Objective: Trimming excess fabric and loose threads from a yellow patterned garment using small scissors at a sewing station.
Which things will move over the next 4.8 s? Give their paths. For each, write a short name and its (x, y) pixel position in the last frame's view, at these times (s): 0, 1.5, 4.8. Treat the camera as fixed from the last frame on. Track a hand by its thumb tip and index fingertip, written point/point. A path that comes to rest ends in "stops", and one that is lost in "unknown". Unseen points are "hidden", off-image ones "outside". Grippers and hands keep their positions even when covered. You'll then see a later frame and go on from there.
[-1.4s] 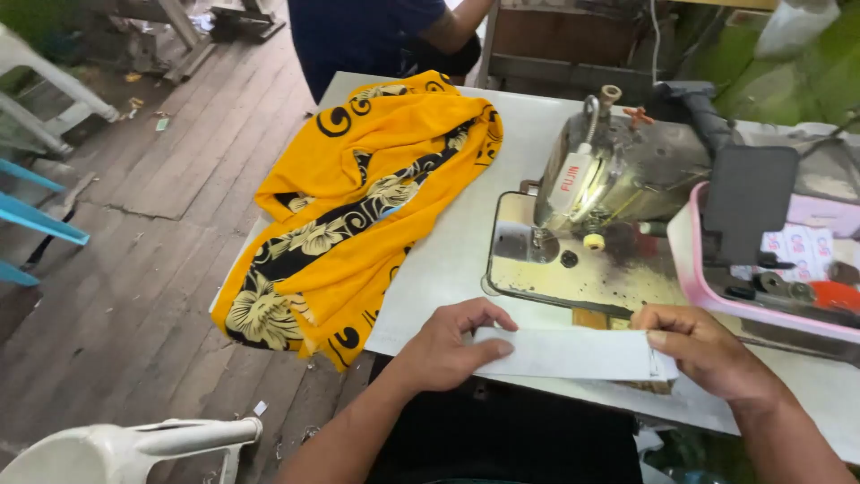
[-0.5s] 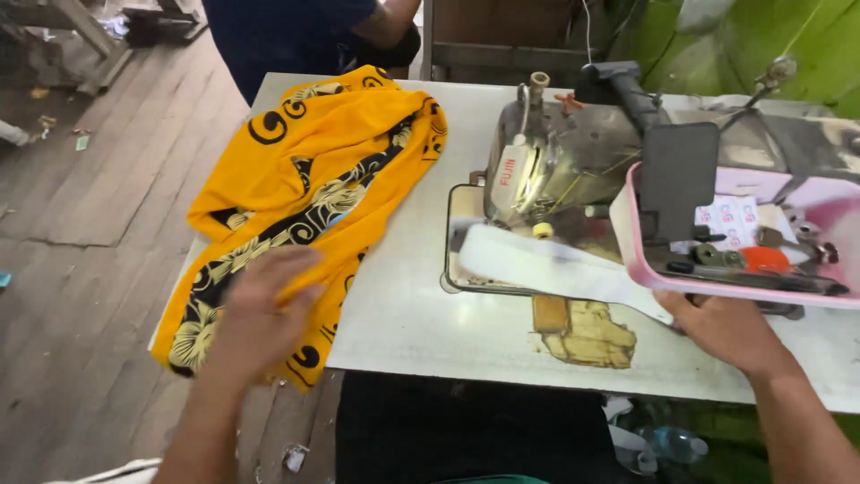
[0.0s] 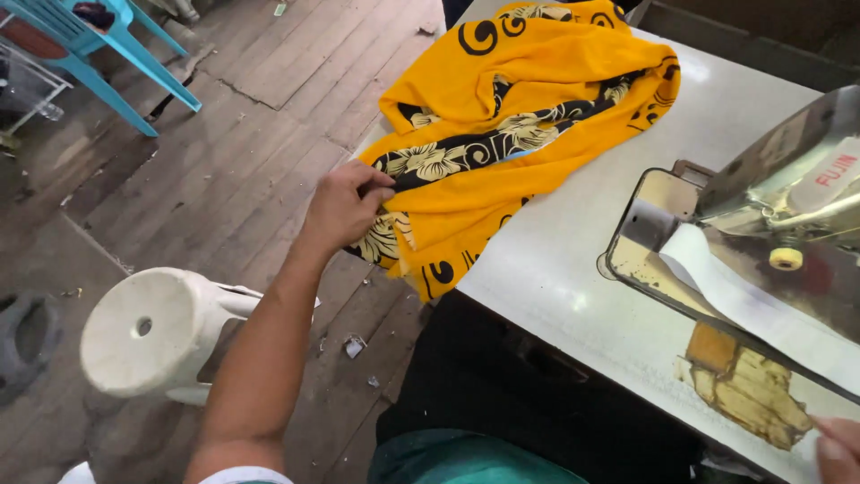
yellow floral garment: (517, 141) (504, 189) (515, 242)
left hand: (390, 189)/(393, 184) (449, 265)/(448, 269) (377, 173)/(375, 175)
right hand: (826, 442)/(816, 422) (640, 323)/(635, 318) (677, 162)/(664, 162)

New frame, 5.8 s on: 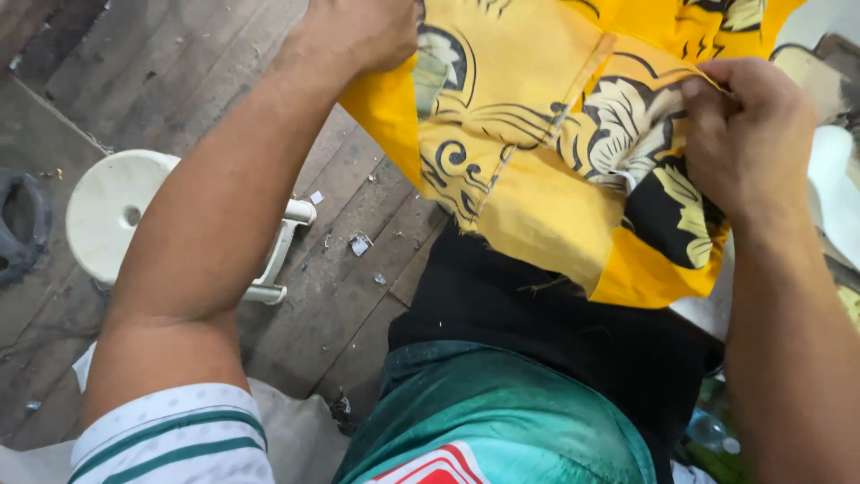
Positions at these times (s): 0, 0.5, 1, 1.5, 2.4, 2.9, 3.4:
yellow floral garment: (564, 128) (584, 98) (567, 92) (570, 109) (556, 129) (575, 106) (623, 76)
left hand: (412, 21)/(406, 26) (311, 86)/(335, 95) (260, 154)/(298, 160) (330, 183)/(352, 159) (382, 207)/(415, 182) (532, 193)/(559, 191) (588, 138)/(596, 153)
right hand: (696, 77)/(694, 81) (664, 241)/(651, 209) (589, 289)/(572, 277) (609, 305)/(599, 296) (608, 302)/(568, 293) (688, 219)/(667, 207) (668, 160)/(630, 127)

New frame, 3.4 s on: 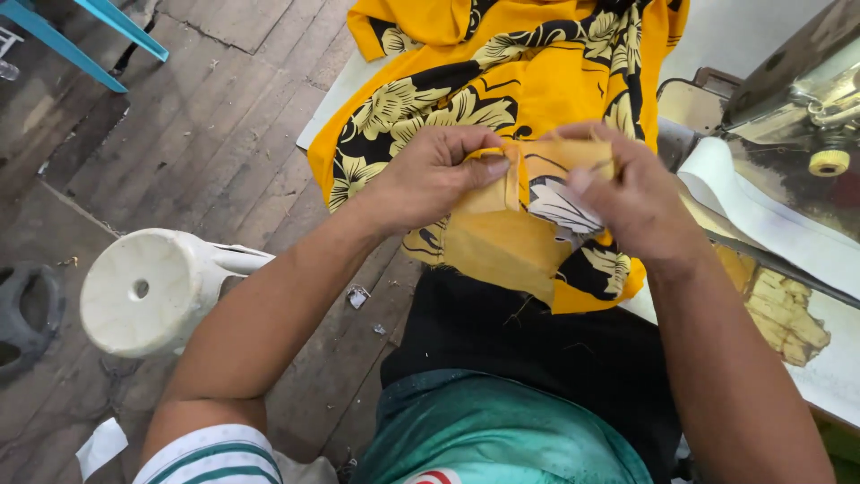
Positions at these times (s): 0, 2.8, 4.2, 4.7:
yellow floral garment: (524, 114) (505, 141) (525, 147) (525, 150)
left hand: (508, 164)/(518, 175) outside (521, 40)/(510, 59) (533, 67)/(518, 76)
right hand: (565, 172)/(545, 153) outside (561, 48)/(583, 66) (567, 68)/(562, 73)

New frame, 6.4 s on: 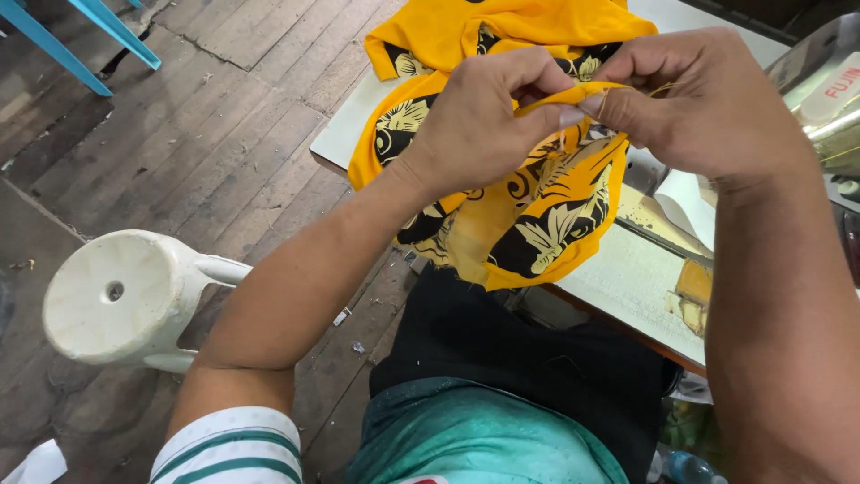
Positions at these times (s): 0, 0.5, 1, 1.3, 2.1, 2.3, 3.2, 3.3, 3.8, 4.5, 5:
yellow floral garment: (535, 172) (515, 164) (524, 172) (521, 165) (513, 126) stops
left hand: (587, 110)/(569, 112) (568, 108)/(565, 116) (593, 117)/(553, 126) (585, 104)/(566, 118) (542, 224)/(546, 230) (530, 231)/(534, 239) (536, 202)/(546, 202) (555, 186)/(545, 210) (552, 192)/(550, 208) (574, 182)/(546, 211) (573, 174)/(544, 199)
right hand: (579, 103)/(580, 103) (574, 143)/(567, 120) (577, 121)/(566, 111) (596, 128)/(576, 108) (583, 255)/(574, 232) (565, 263)/(565, 243) (570, 210)/(561, 197) (570, 200)/(561, 190) (580, 193)/(572, 176) (578, 191)/(587, 214) (591, 202)/(578, 205)

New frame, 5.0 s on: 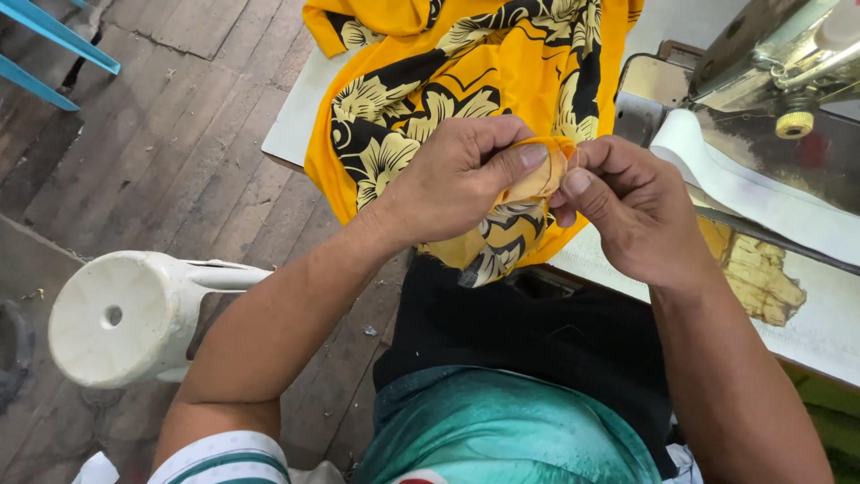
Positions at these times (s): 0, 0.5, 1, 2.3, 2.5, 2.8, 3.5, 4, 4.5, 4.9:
yellow floral garment: (473, 101) (475, 103) (477, 105) (486, 60) (482, 72) (482, 90) (481, 95) (487, 97) (486, 98) (493, 72)
left hand: (543, 150)/(514, 183) (555, 181)/(538, 194) (546, 173)/(537, 187) (569, 180)/(545, 151) (559, 167)/(549, 156) (553, 168)/(545, 165) (550, 170)/(549, 168) (550, 172)/(548, 177) (565, 162)/(559, 174) (546, 167)/(547, 171)
right hand: (570, 178)/(557, 181) (567, 182)/(557, 183) (580, 172)/(568, 150) (562, 154)/(547, 165) (573, 153)/(561, 172) (562, 159)/(549, 183) (558, 168)/(553, 179) (572, 170)/(562, 184) (576, 169)/(567, 182) (577, 157)/(573, 171)

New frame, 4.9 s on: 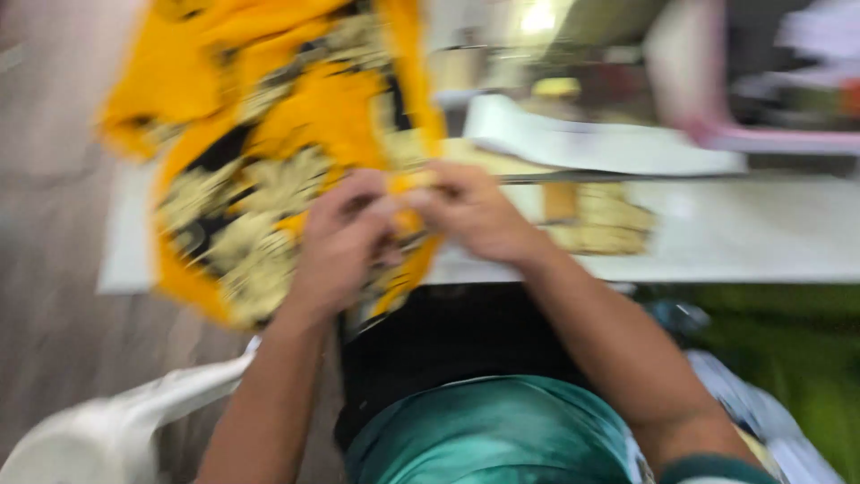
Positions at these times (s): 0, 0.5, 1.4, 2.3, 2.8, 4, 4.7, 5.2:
yellow floral garment: (289, 141) (322, 129) (307, 176) (307, 175) (321, 168) stops
left hand: (386, 203)/(392, 204) (386, 188)/(390, 193) (432, 224)/(437, 232) (452, 220)/(456, 222) (470, 220)/(475, 218) (478, 226)/(481, 224) stops
right hand: (404, 186)/(410, 199) (585, 177)/(590, 137) (676, 76)/(709, 27) (661, 105)/(657, 83) (525, 246)/(475, 252) (503, 239)/(471, 266) (499, 238)/(481, 267) (496, 236)/(486, 272)

